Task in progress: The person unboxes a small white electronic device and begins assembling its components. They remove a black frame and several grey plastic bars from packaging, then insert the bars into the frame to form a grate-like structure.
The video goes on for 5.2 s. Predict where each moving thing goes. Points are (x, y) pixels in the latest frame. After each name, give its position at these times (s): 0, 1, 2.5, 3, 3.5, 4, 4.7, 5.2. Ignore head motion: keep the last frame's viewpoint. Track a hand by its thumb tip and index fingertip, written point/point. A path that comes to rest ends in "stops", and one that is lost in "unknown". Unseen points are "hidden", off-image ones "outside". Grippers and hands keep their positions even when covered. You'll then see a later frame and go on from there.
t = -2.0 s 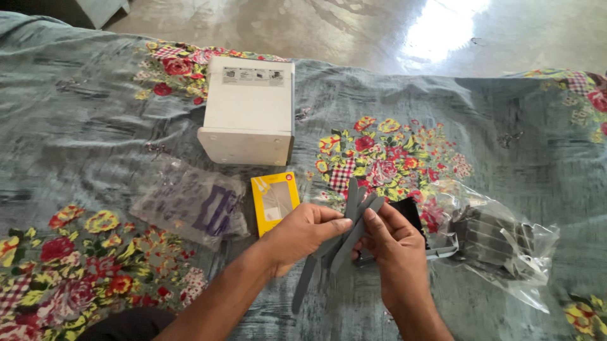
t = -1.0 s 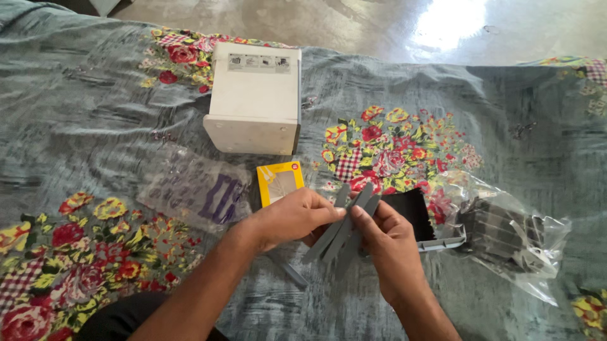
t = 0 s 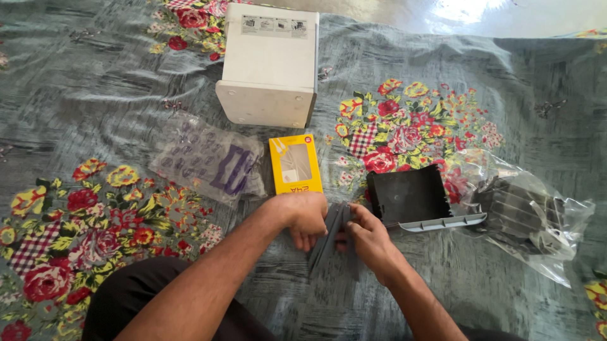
yellow charger box: (296, 167) (296, 171) (341, 96) stops
grey and black plastic frame: (414, 199) (414, 199) (414, 199) (414, 199) (421, 191) (415, 191) (401, 188) (403, 184)
clear bag with purple print: (207, 159) (207, 159) (207, 159) (184, 166) (164, 194) stops
small clear plastic bag: hidden hidden hidden (227, 146) (223, 183) stops
left hand: (323, 233)/(314, 240) (279, 180)/(278, 174) (325, 153)/(340, 124) (272, 164)/(269, 150) (283, 176)/(281, 149) (391, 224)/(389, 212) (360, 163)/(361, 159) (360, 160)/(359, 150)
right hand: (348, 222)/(339, 210) (319, 217)/(327, 188) (342, 134)/(354, 118) (332, 200)/(344, 171) (377, 215)/(387, 194) (446, 200)/(456, 184) (438, 193)/(444, 171) (437, 196)/(449, 166)

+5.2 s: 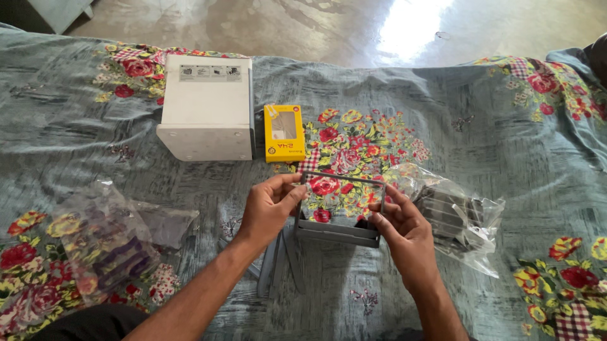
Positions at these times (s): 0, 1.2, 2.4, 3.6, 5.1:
grey and black plastic frame: (340, 209) (342, 216) (329, 202) (315, 176) (338, 202)
grey plastic bar: hidden hidden hidden (295, 250) (340, 212)
left hand: (303, 189)/(304, 179) (313, 195)/(315, 196) (299, 245)/(297, 160) (294, 218)/(280, 135) (308, 242)/(307, 159)
right hand: (377, 216)/(387, 187) (373, 209)/(377, 196) (383, 228)/(359, 214) (295, 276)/(307, 267) (366, 212)/(385, 207)

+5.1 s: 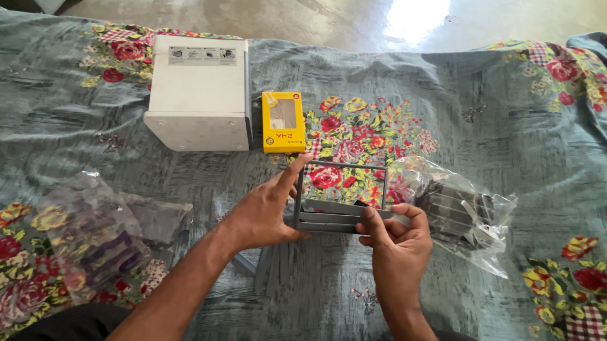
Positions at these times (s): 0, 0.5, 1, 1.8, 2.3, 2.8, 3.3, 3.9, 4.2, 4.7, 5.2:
grey and black plastic frame: (341, 198) (334, 196) (327, 193) (332, 194) (342, 199) (343, 197) (337, 191) (336, 186) (334, 187) (336, 189) (335, 192)
grey plastic bar: (343, 209) (338, 211) (325, 213) (327, 217) (344, 207) (348, 213) (340, 213) (337, 203) stops
left hand: (309, 240)/(307, 152) (300, 233)/(295, 154) (296, 231)/(285, 154) (300, 234)/(295, 152) (312, 241)/(308, 159) (313, 237)/(308, 159) (308, 233)/(300, 150) (311, 225)/(298, 144) (303, 202)/(299, 147) stops
right hand: (371, 210)/(391, 204) (366, 209)/(387, 202) (346, 213)/(369, 203) (364, 209)/(380, 215) (376, 208)/(389, 227) (381, 205)/(397, 211) (373, 211)/(395, 202) (375, 200)/(383, 191) (366, 201)/(371, 191) (363, 202)/(371, 191) (375, 200)/(384, 191)

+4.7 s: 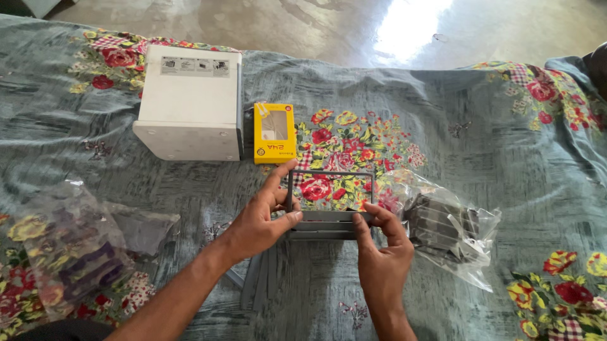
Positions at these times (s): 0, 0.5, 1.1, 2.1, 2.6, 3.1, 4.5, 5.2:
grey and black plastic frame: (331, 205) (330, 207) (332, 204) (329, 204) (329, 205) (330, 203) (331, 221) (330, 223)
left hand: (299, 216)/(294, 162) (299, 217)/(294, 163) (300, 215)/(295, 165) (294, 206)/(303, 183) (300, 213)/(304, 184) (300, 212)/(304, 183) (305, 207)/(310, 184) (308, 209)/(315, 199)
right hand: (358, 218)/(366, 207) (369, 216)/(378, 207) (372, 213)/(377, 206) (370, 213)/(374, 206) (369, 213)/(374, 206) (370, 213)/(375, 204) (364, 215)/(379, 195) (348, 228)/(353, 212)

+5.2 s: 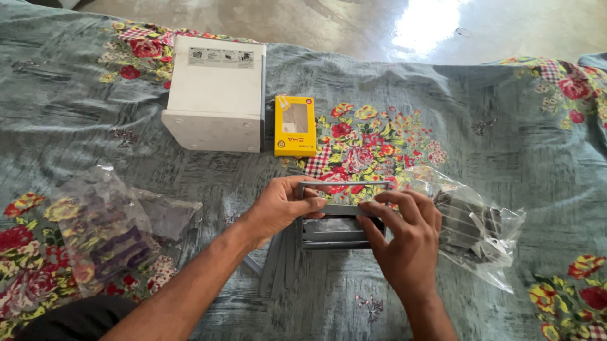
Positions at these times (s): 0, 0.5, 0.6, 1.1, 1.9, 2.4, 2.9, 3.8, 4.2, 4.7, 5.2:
grey and black plastic frame: (343, 216) (346, 214) (347, 219) (350, 247) stops
grey plastic bar: (343, 210) (356, 224) (361, 233) (346, 256) (351, 254) (349, 257) (349, 259) (350, 261) (350, 260) stops
left hand: (322, 200)/(329, 191) (316, 181)/(323, 191) (316, 182)/(327, 197) (328, 207)/(334, 211) (338, 264)/(339, 241) (336, 264)/(336, 249) (335, 266)/(335, 256) (331, 263)/(335, 251) (327, 256)/(322, 252) (326, 251)/(321, 245) (326, 248)/(323, 242)
right hand: (362, 221)/(367, 205) (374, 235)/(379, 217) (384, 244)/(388, 227) (363, 272)/(362, 253) (364, 270)/(363, 254) (372, 273)/(360, 257) (377, 276)/(359, 261) (376, 275)/(362, 259) (375, 272)/(365, 256) (375, 271)/(364, 251) (375, 273)/(367, 246)

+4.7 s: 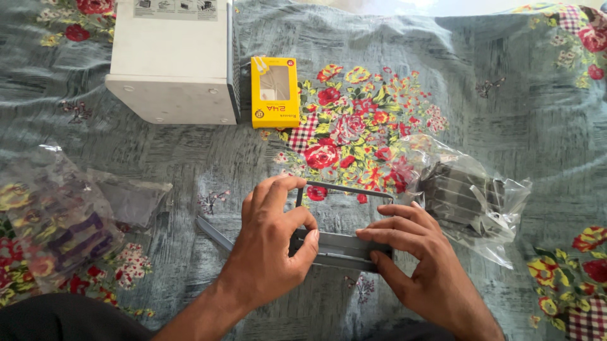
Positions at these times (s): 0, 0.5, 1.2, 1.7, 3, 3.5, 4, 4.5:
grey and black plastic frame: (344, 225) (345, 226) (344, 221) (346, 220) (347, 227) (363, 229) stops
grey plastic bar: (342, 242) (343, 242) (361, 237) stops
grey plastic bar: hidden hidden hidden hidden (274, 192) (372, 215) (374, 225) (373, 224)
left hand: (315, 236)/(309, 230) (314, 234)/(312, 226) (309, 228)/(311, 219) (308, 236)/(316, 203) (268, 200)/(267, 192) (348, 218)/(352, 219) (351, 230)/(348, 227) (353, 223)/(357, 223)
right hand: (371, 257)/(359, 234) (372, 258)/(362, 229) (369, 268)/(385, 186) (362, 270)/(393, 174) (368, 280)/(390, 177) (365, 282)/(399, 173) (364, 281)/(408, 167) (364, 281)/(402, 169)

